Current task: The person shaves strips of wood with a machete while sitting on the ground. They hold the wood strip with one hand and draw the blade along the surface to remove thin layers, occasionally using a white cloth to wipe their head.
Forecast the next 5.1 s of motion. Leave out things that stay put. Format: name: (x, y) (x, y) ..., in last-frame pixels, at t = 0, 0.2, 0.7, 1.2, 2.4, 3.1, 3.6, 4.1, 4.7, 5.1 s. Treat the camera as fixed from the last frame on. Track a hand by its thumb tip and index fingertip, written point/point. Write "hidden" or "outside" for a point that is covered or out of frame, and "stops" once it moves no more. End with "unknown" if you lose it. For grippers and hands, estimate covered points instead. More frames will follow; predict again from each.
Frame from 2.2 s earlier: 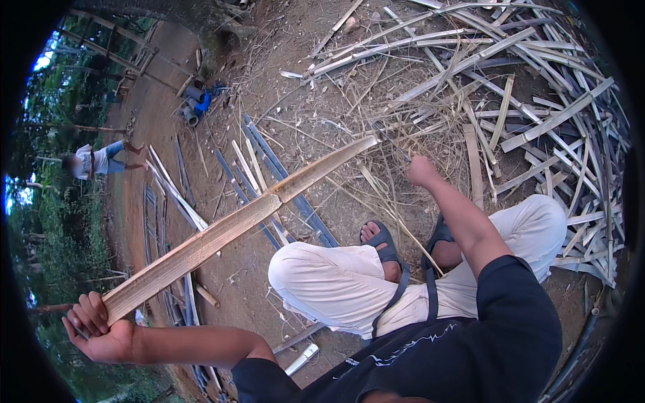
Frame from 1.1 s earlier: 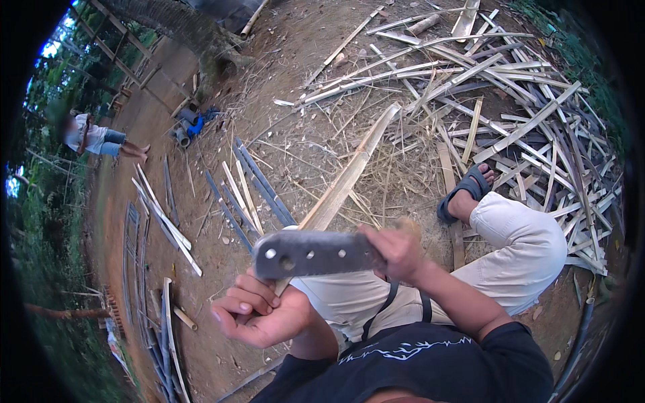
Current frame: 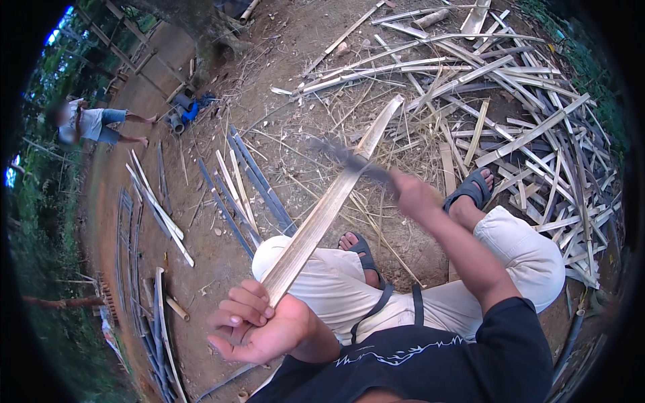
long split bamboo strip: (333, 201) (349, 190) (326, 160) (312, 162) (321, 216) (318, 220) (343, 234) (365, 237) (363, 229) (348, 229)
machete with holes in the blade: (365, 168) (411, 175) (410, 209) (437, 152) (299, 276) (315, 271) (324, 275) (378, 219) (401, 194) (408, 167)
left hand: (209, 332)/(241, 325) (218, 340)/(252, 327) (177, 312)/(173, 259) (116, 269)/(154, 254) outside/(172, 394) outside/(173, 398) outside outside outside outside
right hand: (406, 187)/(406, 180) (436, 192)/(437, 188) (404, 230)/(410, 231) (424, 183)/(423, 185) (351, 267)/(340, 239) (369, 256)/(369, 247) (390, 278)/(392, 264) (411, 253)/(419, 244) (416, 223)/(421, 221) (414, 188)/(418, 187)

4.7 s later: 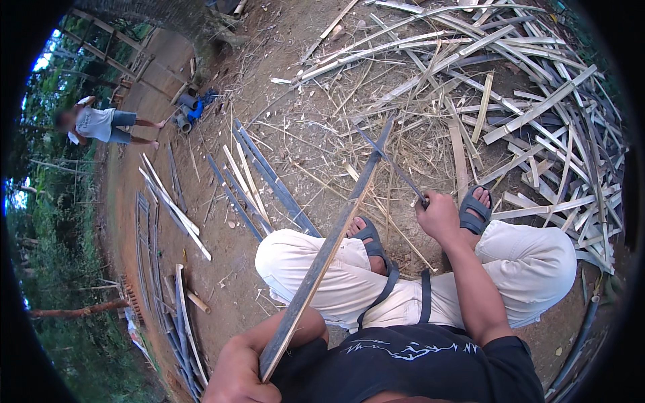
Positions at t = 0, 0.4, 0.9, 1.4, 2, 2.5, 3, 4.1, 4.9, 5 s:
long split bamboo strip: (345, 220) (331, 220) (301, 214) (286, 205) (294, 216) (295, 214) (292, 204) (294, 208) (300, 211) (302, 212)
machete with holes in the blade: (401, 175) (409, 146) (408, 140) (388, 134) (379, 144) (363, 154) (388, 128) (306, 244) (344, 194) (312, 254)
left hand: outside outside/(213, 397) (168, 382)/(171, 366) (129, 338)/(152, 341) (144, 355)/(159, 352) (146, 347)/(164, 345) (139, 324)/(160, 323) (136, 352)/(161, 334) (147, 372)/(171, 353) (144, 374)/(173, 355)
right hand: (419, 206)/(425, 202) (417, 168)/(422, 167) (417, 150)/(422, 148) (402, 156)/(406, 153) (401, 161)/(405, 157) (393, 162)/(393, 156) (410, 147)/(412, 143) (353, 244)/(351, 228) (371, 228)/(377, 221) (358, 250)/(363, 241)

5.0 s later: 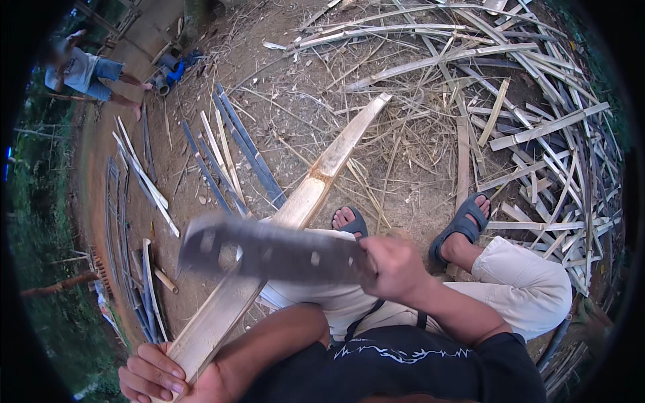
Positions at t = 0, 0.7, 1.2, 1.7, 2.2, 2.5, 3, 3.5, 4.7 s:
long split bamboo strip: (297, 209) (280, 182) (278, 188) (277, 192) (287, 181) (304, 179) (303, 185) (297, 182) (291, 194)
machete with holes in the blade: (302, 257) (381, 125) (355, 114) (347, 137) (373, 131) (289, 233) (380, 126) (391, 111) (383, 98)
left hand: outside (100, 374)/(125, 353) (98, 377)/(120, 357) (96, 380)/(117, 353) (111, 402)/(135, 377) outside/(155, 402) outside outside/(148, 394) (109, 392)/(136, 375)
right hand: (359, 256)/(366, 245) (404, 153)/(409, 150) (393, 137)/(393, 129) (382, 163)/(382, 151) (395, 174)/(398, 162) (362, 218)/(359, 197) (406, 161)/(410, 157) (413, 138)/(415, 135) (413, 113)/(415, 110)

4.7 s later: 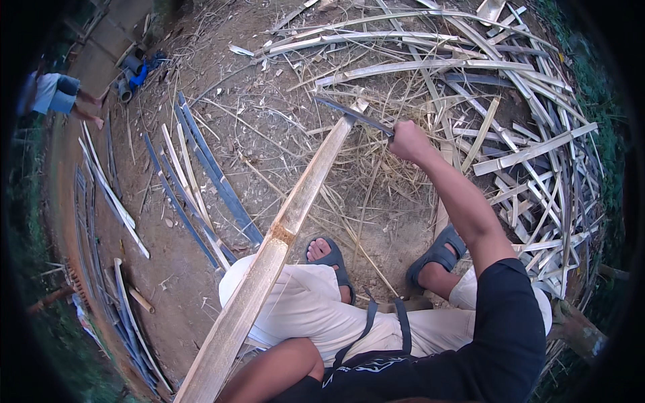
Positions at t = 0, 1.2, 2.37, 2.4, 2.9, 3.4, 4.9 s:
long split bamboo strip: (268, 262) (244, 247) (235, 247) (237, 245) (240, 301) hidden (382, 182)
machete with holes in the blade: (365, 121) (365, 136) (380, 117) (383, 117) (411, 179) (445, 254) (407, 177)
right hand: (397, 140)/(399, 136) (388, 160)/(394, 156) (390, 141)/(398, 141) (391, 143)/(399, 144) (408, 202)/(420, 196) (346, 278)/(335, 257) (401, 227)/(417, 210)

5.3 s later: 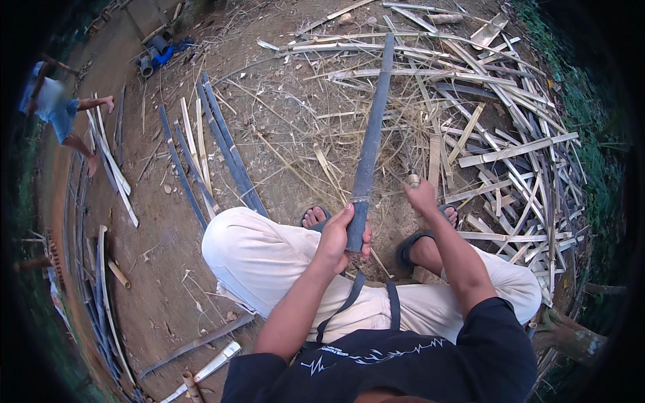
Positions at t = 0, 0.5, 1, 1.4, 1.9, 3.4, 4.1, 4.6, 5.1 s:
machete with holes in the blade: (408, 167) (397, 179) (369, 242) (375, 207) (373, 205) (391, 177) (339, 276) (342, 279) (345, 272)
left hand: (349, 203)/(366, 215) (363, 214)/(375, 216) (363, 233)/(370, 232) (380, 232)/(383, 225) (372, 231)/(374, 224) (368, 230)/(374, 220) (352, 217)/(359, 228) (350, 210)/(363, 229) (353, 218)/(361, 223)
right hand: (404, 186)/(415, 184) (422, 227)/(428, 212) (426, 232)/(429, 220) (426, 221)/(430, 213) (419, 221)/(424, 211) (425, 203)/(433, 199) (400, 270)/(399, 252) (403, 268)/(402, 252) (402, 264)/(403, 248)

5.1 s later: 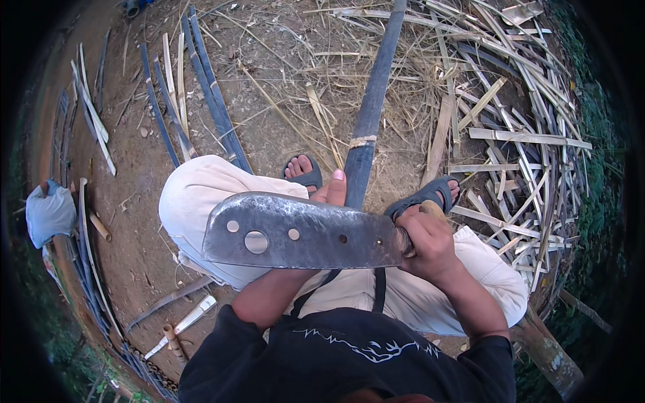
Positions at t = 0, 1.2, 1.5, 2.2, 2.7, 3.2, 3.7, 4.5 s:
long split bamboo strip: (374, 96) (379, 85) (380, 77) (370, 80) (362, 78) (357, 95) (356, 91) (353, 101)
machete with holes in the blade: (328, 237) (414, 112) (377, 155) (417, 35) (403, 40) (388, 87) (410, 39) (375, 79)
left hand: (343, 179)/(352, 185) (345, 177)/(357, 209) (341, 184)/(358, 211) (314, 201)/(334, 229) (298, 209)/(320, 232) (310, 218)/(327, 239) (299, 237)/(315, 260) (311, 232)/(323, 252)
right hand: (394, 242)/(399, 226) (446, 155)/(455, 146) (440, 152)/(447, 141) (445, 61)/(450, 59) (434, 66)/(441, 61) (426, 98)/(432, 92) (435, 62)/(441, 60) (419, 79)/(421, 73)

